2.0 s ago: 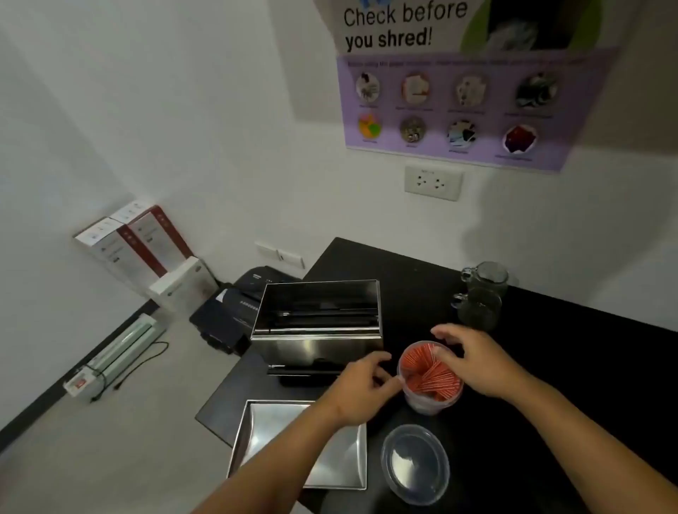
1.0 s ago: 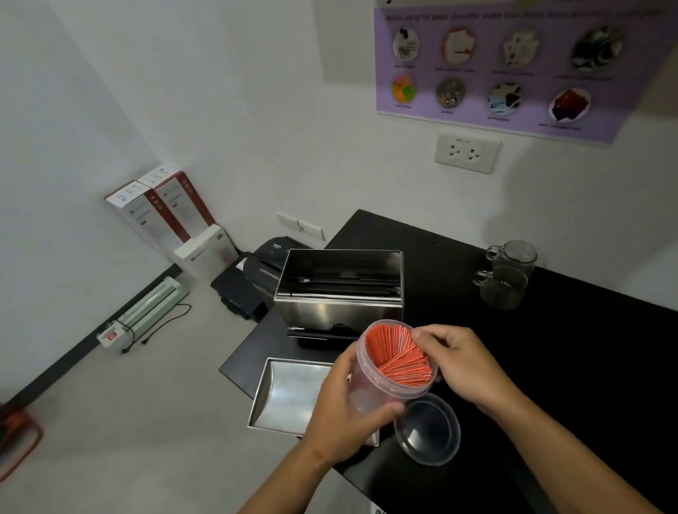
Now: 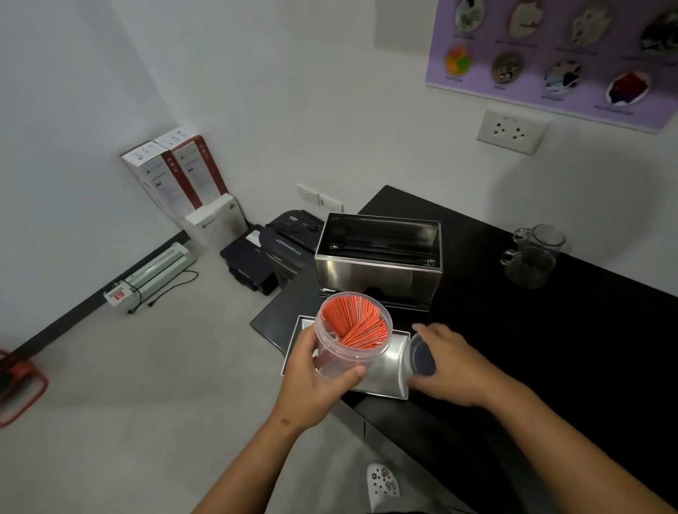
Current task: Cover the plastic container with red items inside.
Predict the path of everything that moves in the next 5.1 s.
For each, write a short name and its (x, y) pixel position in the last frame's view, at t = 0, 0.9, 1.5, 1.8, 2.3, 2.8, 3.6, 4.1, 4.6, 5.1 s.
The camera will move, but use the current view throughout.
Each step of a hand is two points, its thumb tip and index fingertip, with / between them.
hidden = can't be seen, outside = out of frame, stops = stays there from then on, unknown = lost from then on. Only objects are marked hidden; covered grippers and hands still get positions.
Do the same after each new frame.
clear plastic container of red sticks: (352, 337) (239, 376) (223, 398) (215, 388) (238, 332) (235, 328) (220, 325) (222, 329) (227, 316) (241, 315)
round clear plastic lid: (421, 358) (274, 334) (236, 357) (232, 352) (258, 303) (245, 309) (242, 301) (231, 319) (239, 291) (252, 299)
left hand: (363, 367)/(341, 318) (268, 399)/(237, 337) (235, 392)/(250, 330) (227, 376)/(256, 323) (213, 307)/(245, 295) (221, 289)/(254, 297) (216, 290)/(240, 300) (217, 285)/(255, 292) (214, 286)/(237, 302) (221, 283)/(246, 300)
right hand: (402, 379)/(414, 319) (260, 351)/(311, 342) (240, 389)/(239, 308) (228, 384)/(223, 286) (246, 321)/(248, 248) (238, 321)/(236, 252) (223, 310)/(244, 242) (239, 348)/(225, 253) (233, 306)/(241, 243) (247, 316)/(250, 241)

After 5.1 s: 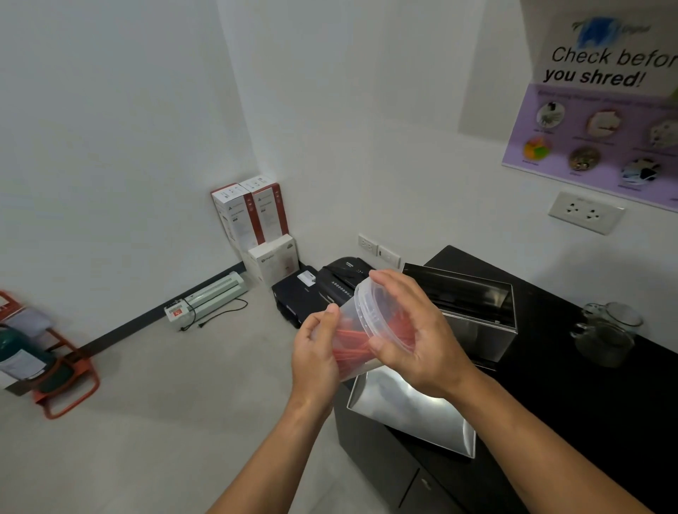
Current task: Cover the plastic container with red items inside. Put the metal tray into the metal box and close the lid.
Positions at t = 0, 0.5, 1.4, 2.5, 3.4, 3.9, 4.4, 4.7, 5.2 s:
clear plastic container of red sticks: (366, 332) (364, 329) (386, 324) (475, 359) (553, 409) stops
round clear plastic lid: (387, 318) (381, 314) (388, 316) (479, 354) (558, 403) stops
tray-shaped steel lid: (413, 409) (413, 409) (413, 409) (413, 409) (413, 409) (413, 409) (412, 401) (410, 401) (407, 323)
left hand: (334, 306)/(346, 325) (331, 307)/(344, 325) (358, 311)/(371, 308) (448, 336)/(458, 345) (525, 386)/(524, 386) (423, 364)/(418, 361) (387, 381)/(371, 368) (365, 380)/(366, 369) (349, 296)/(363, 294)
right hand: (369, 334)/(370, 274) (360, 333)/(363, 275) (411, 284)/(403, 313) (499, 336)/(493, 344) (579, 389)/(575, 398) (522, 360)/(515, 353) (445, 393)/(462, 381) (447, 386)/(459, 372) (457, 311)/(473, 282)

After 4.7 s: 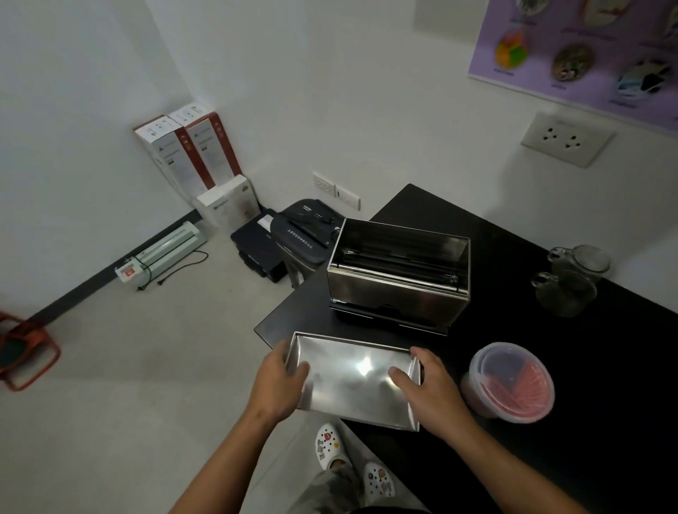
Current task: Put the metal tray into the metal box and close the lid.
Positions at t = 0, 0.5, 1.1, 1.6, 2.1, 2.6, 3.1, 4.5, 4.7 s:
tray-shaped steel lid: (355, 380) (340, 309) (354, 253) (376, 221) (392, 211) (391, 232) (398, 245) (398, 253) (399, 253)
left hand: (303, 364)/(304, 352) (267, 280)/(283, 277) (290, 242)/(301, 236) (270, 181)/(318, 195) (327, 194)/(326, 230) (332, 219)/(324, 257) (343, 222)/(327, 258) (353, 254)/(336, 252) (371, 265)/(314, 250)
right hand: (392, 367)/(409, 346) (397, 296)/(420, 254) (408, 296)/(408, 271) (450, 235)/(446, 236) (449, 171)/(445, 177) (438, 201)/(440, 205) (456, 226)/(460, 218) (463, 245)/(467, 233) (452, 246)/(464, 233)

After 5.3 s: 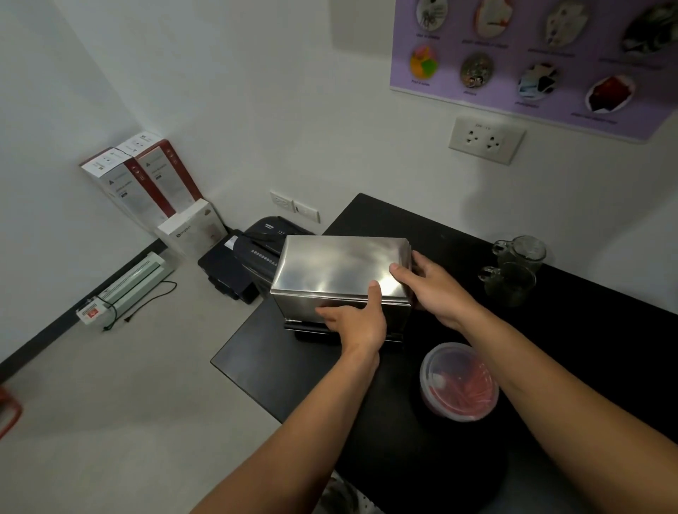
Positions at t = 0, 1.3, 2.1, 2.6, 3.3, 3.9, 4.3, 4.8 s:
left hand: (374, 276)/(320, 306) (378, 231)/(379, 225) (340, 236)/(347, 228) (288, 246)/(297, 252) (276, 284)/(286, 267) (275, 284)/(284, 265) (281, 301)/(279, 274) (292, 283)/(277, 258)
right hand: (389, 264)/(391, 251) (401, 239)/(396, 243) (392, 239)/(394, 237) (290, 232)/(318, 255) (280, 289)/(301, 235) (288, 281)/(303, 237) (375, 284)/(399, 243) (366, 313)/(409, 262)

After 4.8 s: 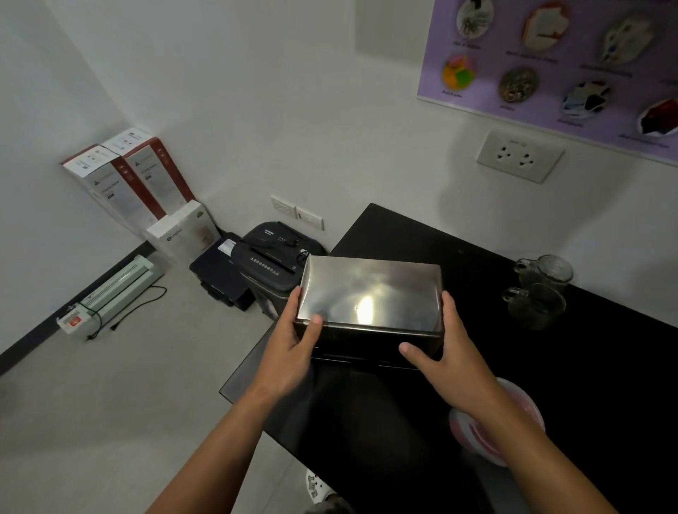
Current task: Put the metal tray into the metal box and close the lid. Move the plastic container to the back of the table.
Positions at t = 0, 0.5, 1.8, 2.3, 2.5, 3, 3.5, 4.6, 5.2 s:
clear plastic container of red sticks: (495, 424) (495, 424) (495, 424) (495, 424) (495, 424) (495, 424) (492, 419) (478, 327) (488, 264)
round clear plastic lid: (503, 422) (503, 422) (503, 422) (503, 422) (503, 422) (503, 422) (500, 419) (485, 319) (496, 255)
tray-shaped steel lid: (371, 295) (371, 290) (413, 200) stops
stainless steel dispenser box: (370, 340) (367, 339) (398, 239) (397, 237) (397, 237) (403, 236) stops
left hand: (320, 314)/(299, 283) (316, 305)/(299, 275) (371, 195)/(364, 184) (370, 194)/(364, 180) (369, 197)/(354, 185) (372, 275)/(364, 252) (474, 419)/(464, 370) (488, 344)/(486, 310) (492, 274)/(491, 248)
right hand: (401, 347)/(444, 289) (406, 339)/(446, 289) (429, 239)/(473, 215) (428, 238)/(474, 215) (429, 239)/(474, 215) (485, 290)/(500, 259) (519, 424)/(519, 376) (496, 351)/(507, 310) (497, 280)/(508, 253)

